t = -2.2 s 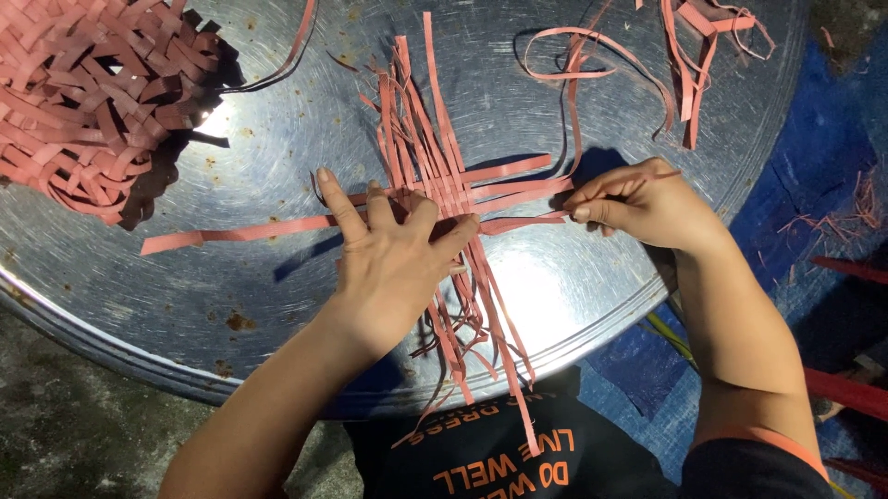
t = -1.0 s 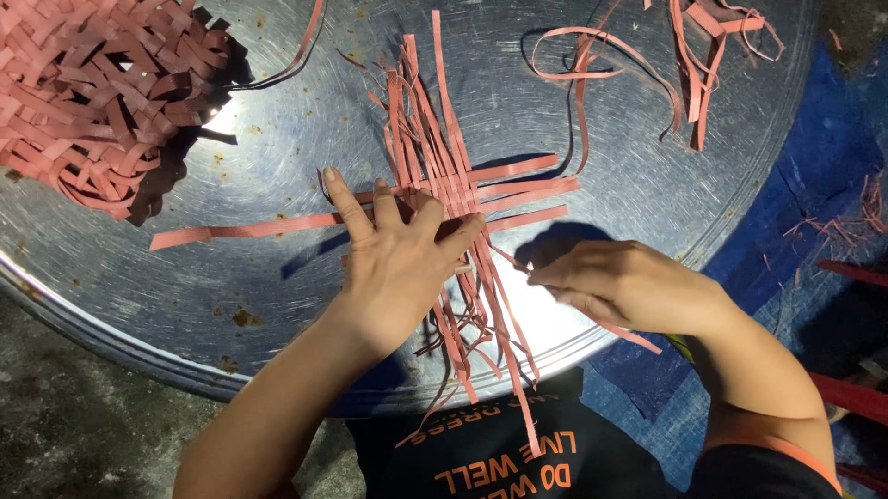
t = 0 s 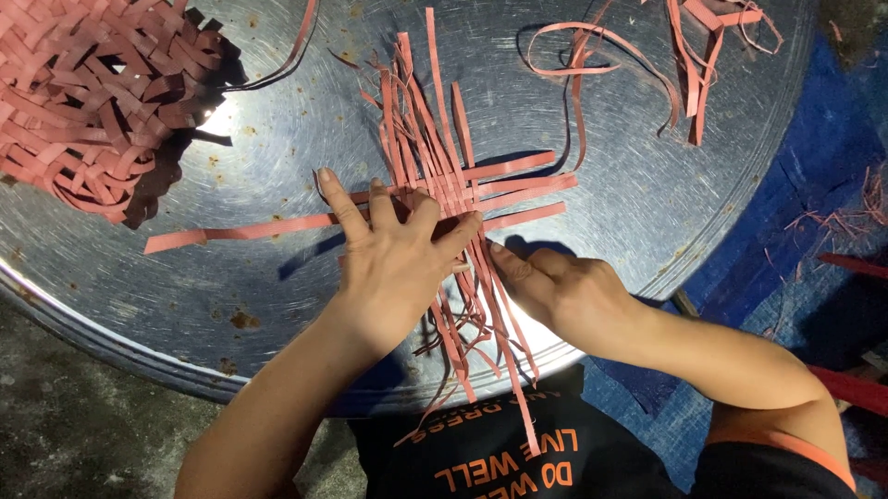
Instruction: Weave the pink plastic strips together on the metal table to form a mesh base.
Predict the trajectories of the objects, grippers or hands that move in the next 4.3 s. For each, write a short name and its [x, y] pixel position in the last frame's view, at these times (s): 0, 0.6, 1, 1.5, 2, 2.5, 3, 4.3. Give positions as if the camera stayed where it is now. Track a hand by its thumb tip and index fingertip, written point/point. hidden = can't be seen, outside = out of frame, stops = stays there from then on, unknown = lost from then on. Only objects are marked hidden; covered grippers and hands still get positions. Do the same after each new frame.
pink plastic strip: [472, 180] [473, 178] [531, 327] [526, 324] [512, 315] [500, 302] stops
left hand: [446, 253]/[475, 215] [439, 255]/[476, 215] [439, 255]/[476, 215] [435, 256]/[480, 218] [446, 255]/[477, 220] [442, 254]/[457, 228] [456, 264]/[431, 204] [462, 262]/[424, 196]
right hand: [516, 283]/[499, 244] [515, 279]/[516, 258] [510, 288]/[488, 252] [502, 285]/[488, 245] [491, 279]/[481, 244] [483, 268]/[478, 221] [474, 265]/[460, 189] [477, 263]/[465, 194]

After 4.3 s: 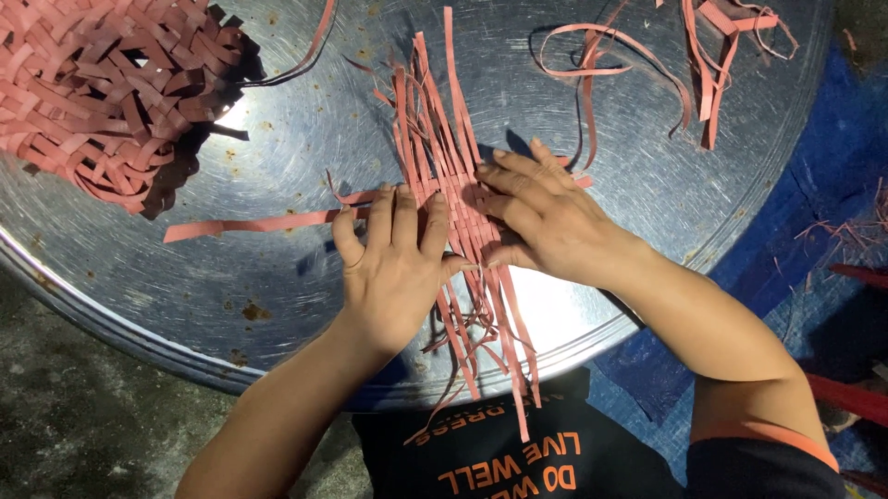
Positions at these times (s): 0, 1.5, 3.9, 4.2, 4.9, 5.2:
partly woven pink strip mesh: [455, 209] [466, 208] [463, 227] stops
left hand: [469, 265]/[434, 199] [416, 221]/[435, 202] [483, 264]/[454, 200] [481, 257]/[453, 204] [520, 292]/[477, 242] [431, 274]/[437, 259]
right hand: [485, 266]/[475, 197] [583, 129]/[589, 141] [481, 63]/[487, 59] unknown

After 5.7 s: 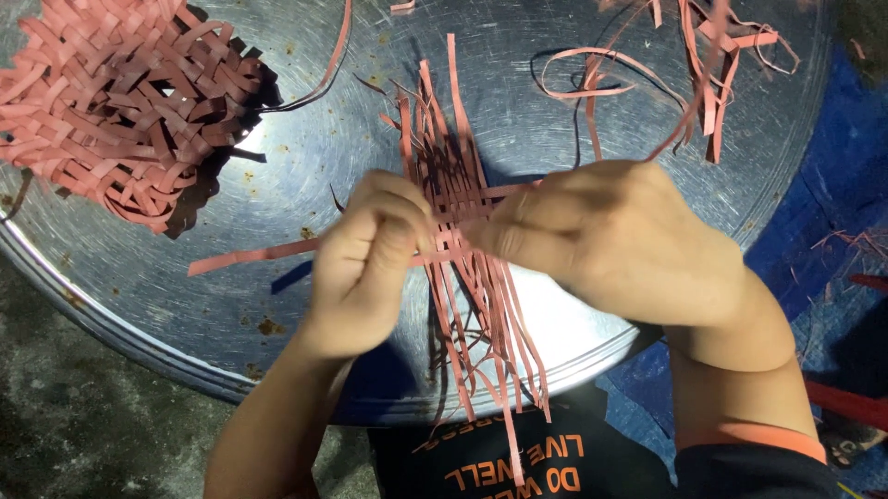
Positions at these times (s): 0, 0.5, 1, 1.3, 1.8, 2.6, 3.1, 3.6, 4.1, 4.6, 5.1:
long pink plastic strip: [645, 164] [569, 114] [552, 161] [517, 147] [506, 152] [504, 164] [500, 175] [505, 187] [495, 189] [473, 195] [455, 208]
left hand: [407, 218]/[428, 250] [443, 220]/[445, 208] [507, 271]/[491, 210] [495, 270]/[494, 221] [497, 275]/[490, 219] [500, 274]/[492, 223] [498, 273]/[494, 218] [496, 276]/[491, 219] [496, 275]/[490, 228] [466, 253]/[488, 223] [486, 266]/[488, 223]
right hand: [501, 240]/[468, 232] [577, 117]/[576, 113] [510, 117]/[510, 133] [494, 108]/[488, 116] [481, 122]/[484, 135] [467, 156]/[461, 163] [487, 167]/[472, 179] [487, 176]/[481, 168] [497, 188]/[490, 188] [543, 162]/[531, 165] [562, 162]/[547, 161]

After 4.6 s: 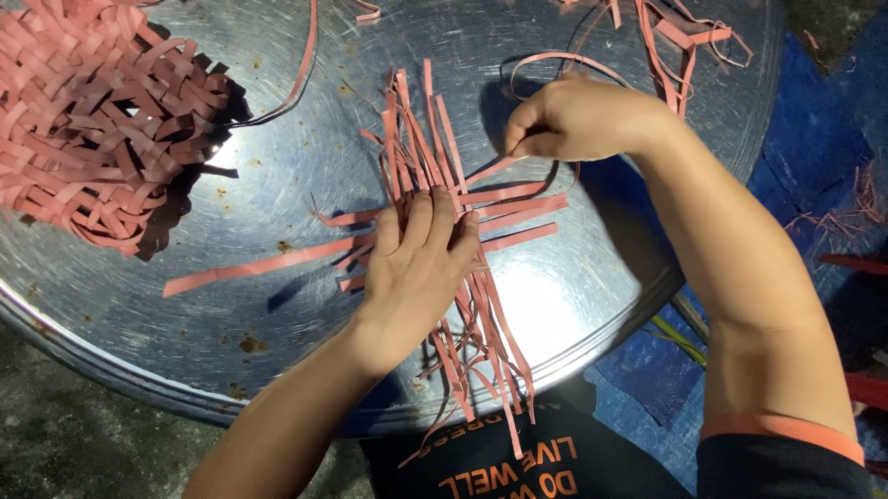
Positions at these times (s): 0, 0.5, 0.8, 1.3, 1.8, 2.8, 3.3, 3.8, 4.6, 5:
long pink plastic strip: [454, 190] [436, 203] [405, 223] [394, 227] [390, 230] [393, 216] [368, 214] [512, 103] [494, 151] [496, 142]
left hand: [450, 247]/[469, 215] [470, 259]/[470, 216] [466, 256]/[470, 217] [481, 269]/[472, 222] [481, 268]/[472, 221] [400, 223]/[377, 215] [417, 207]/[423, 221] [437, 204]/[436, 207] [410, 144]/[418, 132] [390, 116]/[412, 107]
right hand: [519, 153]/[508, 157] [538, 152]/[523, 153] [503, 179]/[497, 180] [508, 178]/[500, 178] [454, 177]/[452, 173] [432, 206]/[427, 199] [433, 202]/[427, 199] [454, 186]/[453, 182] [465, 184]/[458, 186] [467, 183]/[460, 183]

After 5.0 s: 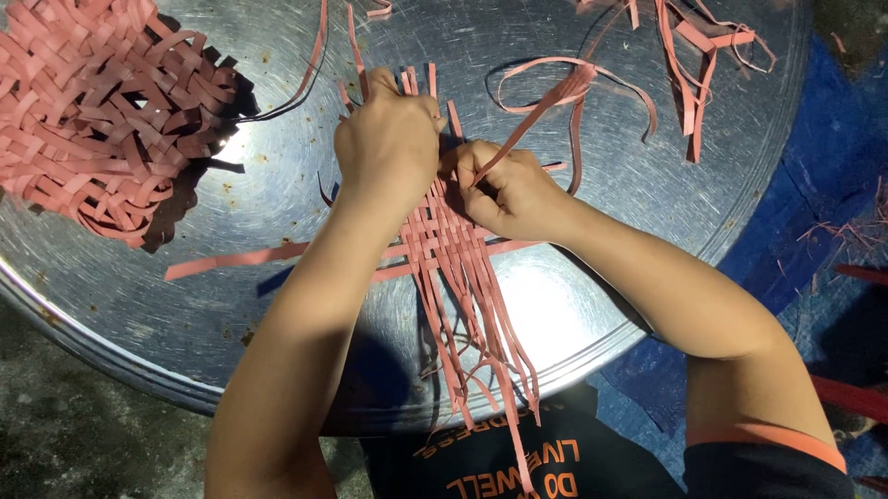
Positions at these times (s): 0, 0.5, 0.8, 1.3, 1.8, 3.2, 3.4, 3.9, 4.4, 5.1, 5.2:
long pink plastic strip: [508, 146] [507, 135] [507, 132] [502, 133] [494, 130] [388, 196] [387, 200] [384, 211] stops
left hand: [402, 116]/[424, 107] [408, 131]/[425, 138] [418, 127]/[422, 135] [408, 112]/[409, 111] [444, 154]/[426, 161] [395, 186]/[396, 192] [392, 187]/[396, 197] [422, 220]/[407, 193] [424, 213]/[411, 203] [402, 214]/[411, 209] [400, 213]/[413, 212]
right hand: [477, 186]/[470, 186] [476, 184]/[473, 183] [475, 180]/[472, 181] [474, 182]/[468, 180] [471, 179]/[464, 174] [453, 173]/[450, 173] [448, 167]/[446, 168] [440, 176]/[443, 169] [445, 182]/[447, 170] [468, 221]/[472, 183] [450, 213]/[458, 190]

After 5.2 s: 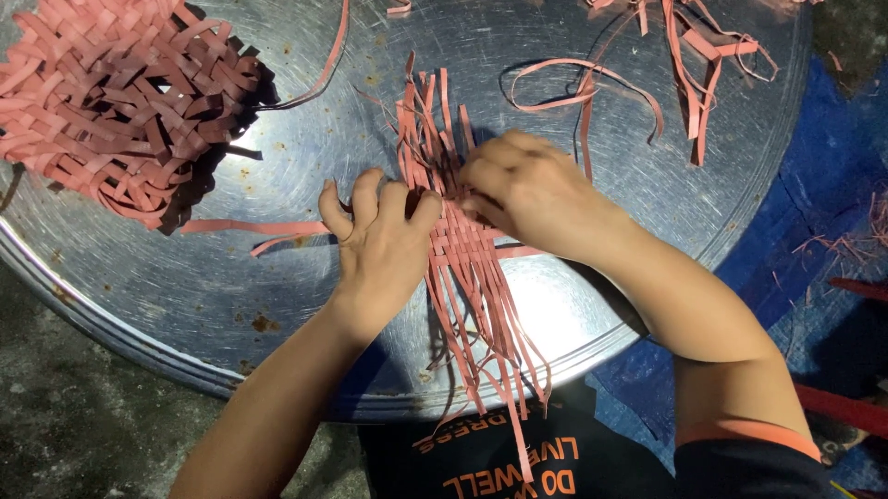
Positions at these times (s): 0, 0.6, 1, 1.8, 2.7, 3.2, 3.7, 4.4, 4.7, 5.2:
long pink plastic strip: [402, 209] [409, 203] [395, 191] [488, 133] [483, 140] [481, 141] [478, 143] [479, 137] [417, 190] [375, 185]
left hand: [413, 210]/[426, 209] [379, 203]/[396, 205] [428, 205]/[437, 216] [424, 157]/[443, 152] [425, 125]/[430, 111] [416, 121]/[421, 116] [435, 135]/[431, 134] [464, 142]/[454, 118] [469, 220]/[469, 230] [447, 205]/[457, 200]
right hand: [462, 211]/[471, 189] [436, 200]/[443, 194] [443, 192]/[443, 189] [462, 176]/[458, 163] [459, 176]/[458, 169] [458, 177]/[457, 169] [456, 177]/[454, 172] [463, 179]/[453, 157] [451, 178]/[451, 162] [443, 182]/[442, 177]

